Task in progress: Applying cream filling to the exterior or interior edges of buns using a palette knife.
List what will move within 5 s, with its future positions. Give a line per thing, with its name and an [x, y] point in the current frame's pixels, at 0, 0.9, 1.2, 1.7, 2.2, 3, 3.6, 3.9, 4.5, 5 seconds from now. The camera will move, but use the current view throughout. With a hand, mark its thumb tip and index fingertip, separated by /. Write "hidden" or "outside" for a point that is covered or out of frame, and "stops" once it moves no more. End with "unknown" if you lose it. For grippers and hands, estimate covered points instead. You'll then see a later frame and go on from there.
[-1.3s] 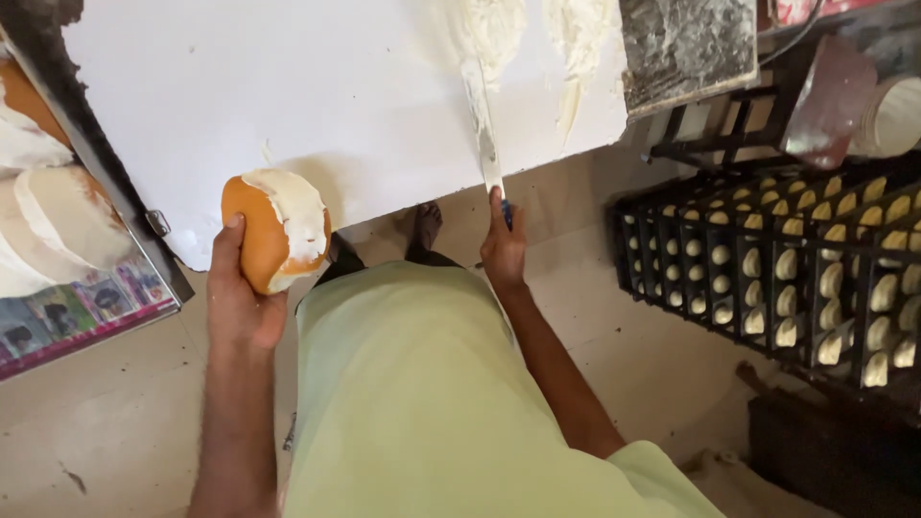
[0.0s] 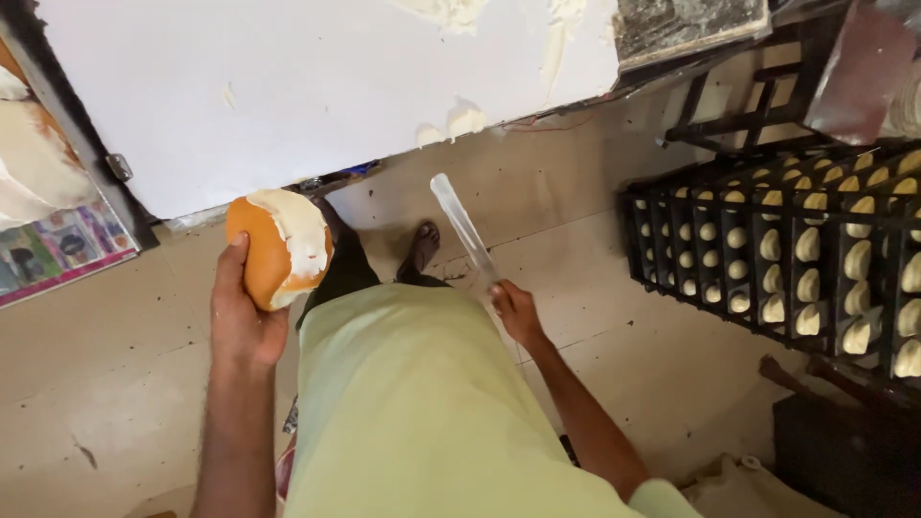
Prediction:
cream-edged bun: [281, 248] [249, 253] [204, 225] [205, 222] [221, 268] [156, 235] outside stops
blue-handled palette knife: [469, 239] [464, 107] [457, 196] [403, 195] [390, 136] [419, 126] [443, 105] [363, 100] outside outside
left hand: [235, 238]/[264, 219] [221, 242]/[249, 221] [197, 213]/[227, 191] [197, 206]/[224, 189] [204, 255]/[229, 231] [181, 212]/[193, 187] outside outside outside outside
right hand: [497, 283]/[490, 290] [495, 212]/[483, 161] [506, 279]/[482, 229] [433, 225]/[435, 255] [454, 217]/[422, 165] [449, 220]/[448, 168] [448, 214]/[465, 157] [351, 225]/[368, 164] outside outside

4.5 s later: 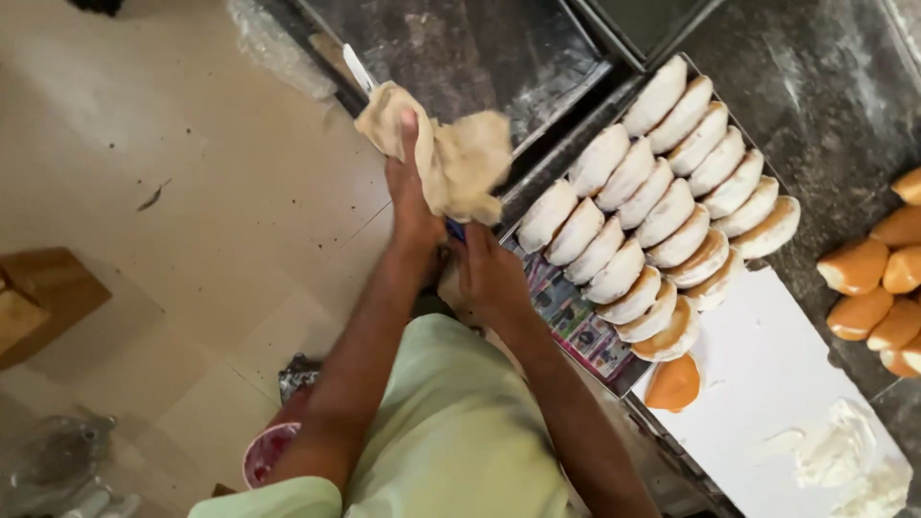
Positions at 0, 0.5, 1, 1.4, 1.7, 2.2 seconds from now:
cream-edged bun: [675, 383] [675, 383] [675, 383] [711, 351] [698, 348] [748, 397]
blue-handled palette knife: [407, 144] [460, 193] [708, 388] outside [795, 484] [705, 439]
beige wiping cloth: [443, 151] [414, 84] [483, 34] hidden hidden hidden
left hand: [415, 117]/[426, 114] [387, 2]/[386, 12] [492, 138]/[499, 120] [648, 320]/[621, 287] [647, 311]/[622, 292] [670, 339]/[661, 308]
right hand: [460, 240]/[467, 222] [495, 284]/[501, 259] [647, 469]/[660, 433] outside [767, 516]/[798, 505] [711, 479]/[710, 461]

